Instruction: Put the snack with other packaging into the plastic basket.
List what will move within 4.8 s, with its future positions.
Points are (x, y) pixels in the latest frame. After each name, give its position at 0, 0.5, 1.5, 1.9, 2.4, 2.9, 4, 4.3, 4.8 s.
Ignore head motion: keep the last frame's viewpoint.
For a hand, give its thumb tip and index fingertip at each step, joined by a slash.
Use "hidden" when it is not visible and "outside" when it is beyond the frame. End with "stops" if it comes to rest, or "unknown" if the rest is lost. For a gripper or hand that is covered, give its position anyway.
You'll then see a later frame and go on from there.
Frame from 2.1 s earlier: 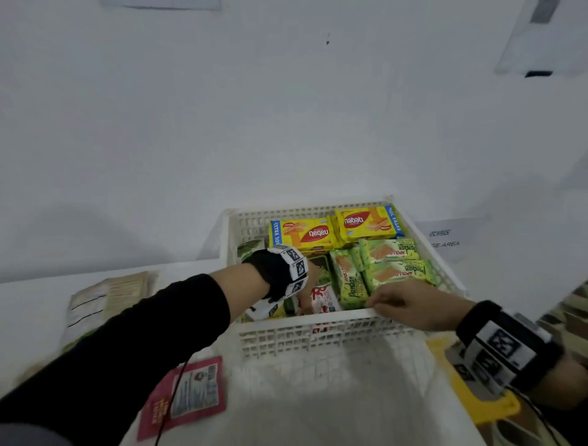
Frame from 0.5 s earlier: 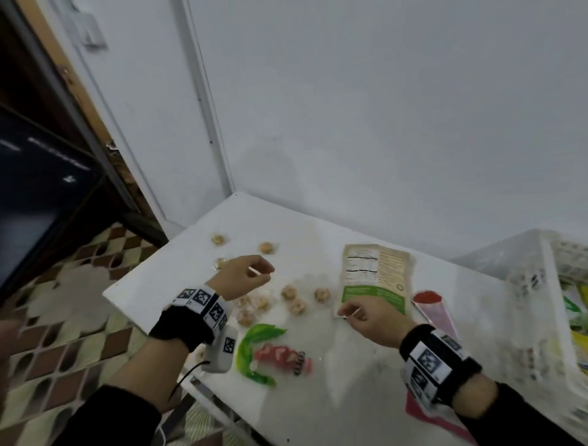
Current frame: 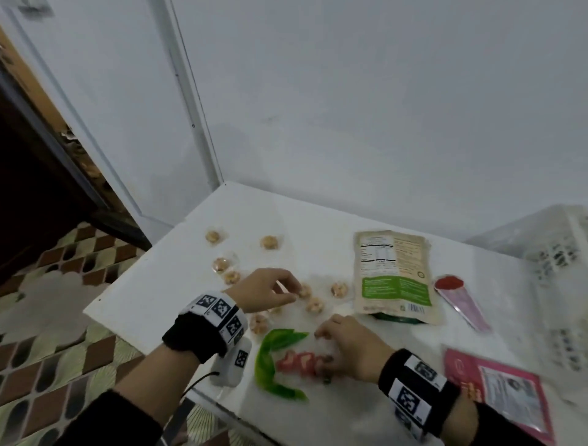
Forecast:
clear and green strawberry snack pouch: (288, 364) (471, 355) outside outside outside outside stops
pink cone-shaped snack pack: (461, 301) (465, 303) outside outside hidden hidden hidden hidden hidden
dark pink snack sachet: (501, 394) (501, 394) (501, 394) (501, 394) (501, 394) (489, 392) outside outside outside
left hand: (298, 296)/(300, 291) (455, 291)/(460, 290) outside outside outside (416, 276)/(412, 263) (411, 308)/(394, 272) (408, 309)/(392, 284) (397, 307)/(396, 303)
right hand: (316, 366)/(313, 333) (505, 381)/(499, 361) outside outside outside (499, 420)/(483, 382) outside outside outside

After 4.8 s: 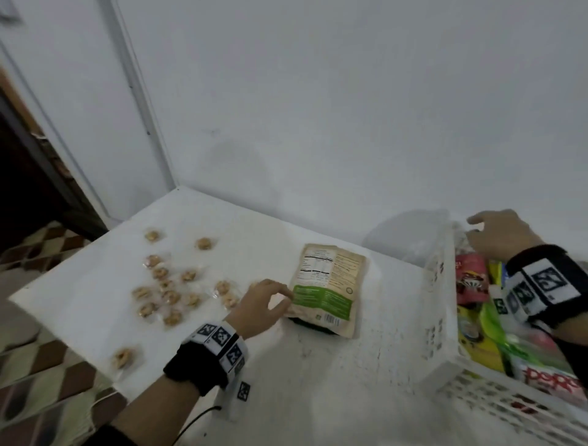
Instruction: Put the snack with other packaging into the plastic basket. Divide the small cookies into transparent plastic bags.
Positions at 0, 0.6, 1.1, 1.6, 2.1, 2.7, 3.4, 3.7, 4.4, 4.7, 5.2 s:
tan pouch with green label: (327, 289) (320, 279) (308, 306) (293, 285) (288, 275) (324, 301) (308, 284) stops
small transparent plastic bag: hidden hidden hidden hidden hidden (232, 246) (224, 245) (194, 227) (134, 233) (112, 230) (106, 230)
left hand: (289, 302)/(292, 298) (188, 318)/(196, 292) (154, 334)/(175, 291) (245, 249)/(252, 247) (267, 269)/(269, 266) (238, 255)/(238, 253) (210, 235)/(217, 242) (190, 229)/(191, 234) (125, 228)/(131, 235) (106, 223)/(117, 225) (90, 223)/(87, 225)
right hand: (466, 234)/(464, 227) (285, 283)/(318, 274) (283, 330)/(314, 284) (282, 325)/(308, 262) (281, 309)/(297, 254) (289, 317)/(320, 265) (236, 248)/(238, 239) (204, 232)/(215, 224) (143, 232)/(147, 226) (107, 216)/(110, 222) (122, 229)/(126, 230)

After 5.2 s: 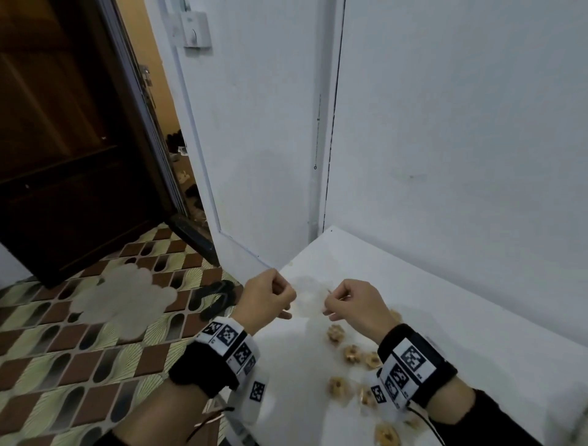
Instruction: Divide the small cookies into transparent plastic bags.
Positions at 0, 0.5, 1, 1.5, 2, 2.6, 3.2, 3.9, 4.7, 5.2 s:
small transparent plastic bag: (310, 299) (326, 288) (310, 286) (289, 283) (312, 289) (314, 298) (333, 303) (332, 303) (330, 309) (337, 310)
small wrapped cookie: (395, 317) (395, 317) (395, 317) (395, 317) (395, 317) (395, 317) (383, 301) (364, 273) hidden hidden
small wrapped cookie: (352, 353) (352, 353) (352, 353) (352, 353) (352, 353) (352, 353) (352, 353) (352, 353) (365, 340) (340, 307)
left hand: (292, 286)/(287, 288) (328, 287)/(324, 277) (322, 302)/(311, 263) (299, 294)/(290, 259) (326, 306)/(310, 270) (325, 307)/(303, 278) (344, 315)/(322, 278) (346, 312)/(322, 272) (342, 315)/(317, 286) (351, 317)/(329, 286)
right hand: (329, 300)/(335, 304) (318, 293)/(322, 265) (319, 288)/(317, 270) (325, 292)/(324, 276) (328, 270)/(322, 269) (333, 321)/(342, 316) (374, 274)/(371, 273) (369, 266)/(368, 263) (358, 340)/(354, 315) (341, 290)/(326, 281)

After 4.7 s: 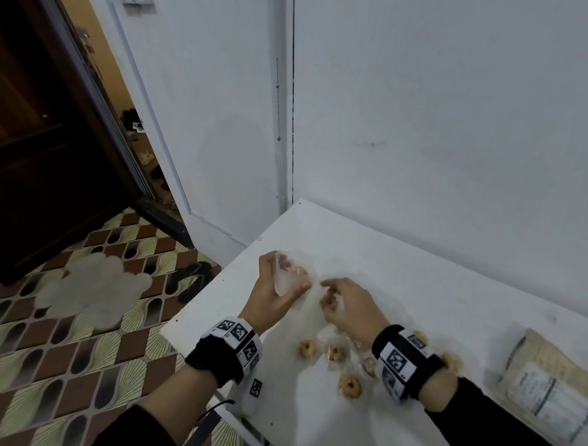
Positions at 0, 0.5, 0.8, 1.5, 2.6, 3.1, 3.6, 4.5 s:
small transparent plastic bag: (295, 278) (300, 278) (302, 279) (298, 278) (295, 281) (302, 284) (295, 288) (302, 296)
small wrapped cookie: (331, 303) (302, 274) hidden hidden hidden hidden hidden hidden
small wrapped cookie: (365, 309) (365, 309) (365, 309) (365, 309) (365, 309) (348, 262) (296, 278) hidden
left hand: (305, 282)/(282, 257) (315, 283)/(294, 257) (320, 282)/(299, 255) (318, 284)/(295, 260) (313, 281)/(294, 258) (326, 297)/(302, 263) (321, 294)/(298, 264) (319, 299)/(315, 267)
right hand: (323, 304)/(319, 281) (302, 258)/(287, 251) (324, 255)/(302, 253) (340, 317)/(342, 312) (353, 277)/(344, 267) (355, 256)/(355, 257) (297, 276)/(298, 267) (317, 278)/(304, 283)

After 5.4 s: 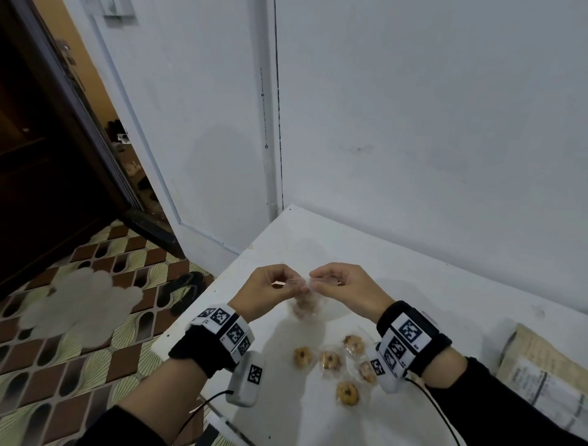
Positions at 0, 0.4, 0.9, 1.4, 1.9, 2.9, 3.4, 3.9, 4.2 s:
small transparent plastic bag: (307, 300) (308, 300) (307, 306) (314, 307) (315, 309) (315, 313) (322, 311) (412, 328) (529, 376)
left hand: (305, 287)/(300, 286) (307, 282)/(306, 284) (299, 280)/(302, 279) (293, 283)/(293, 283) (298, 289)/(297, 285) (317, 294)/(312, 293) (321, 290)/(322, 285) (406, 297)/(408, 299) (526, 336)/(528, 330)
right hand: (312, 283)/(310, 278) (313, 282)/(312, 284) (318, 280)/(320, 283) (340, 285)/(340, 286) (338, 289)/(338, 290) (318, 293)/(320, 294) (349, 295)/(349, 297) (442, 319)/(438, 306) (551, 356)/(543, 362)

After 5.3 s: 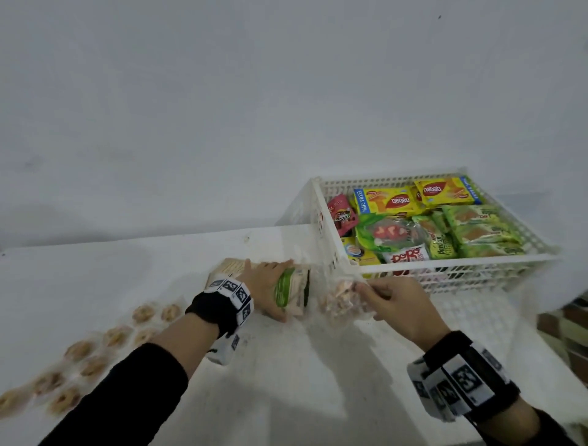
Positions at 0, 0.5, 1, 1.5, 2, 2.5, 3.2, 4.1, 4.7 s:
tan pouch with green label: (262, 287) (256, 295) (266, 279) (278, 277) (283, 281) (274, 284) (260, 249) (245, 238) (174, 234)
small transparent plastic bag: (343, 299) (313, 312) (309, 313) (309, 302) (315, 299) (324, 295) (311, 210) (298, 224) (251, 318)
left hand: (287, 319)/(291, 260) (236, 285)/(206, 297) (252, 285)/(251, 246) (279, 304)/(278, 256) (287, 304)/(280, 262) (260, 285)/(237, 266) (265, 284)/(239, 262) (258, 271)/(230, 256) (167, 266)/(147, 210)
right hand: (358, 283)/(369, 307) (324, 290)/(344, 312) (312, 289)/(331, 309) (312, 279)/(288, 247) (314, 275)/(288, 231) (317, 270)/(305, 257) (342, 200)/(344, 197) (322, 217)/(320, 193) (271, 294)/(267, 283)

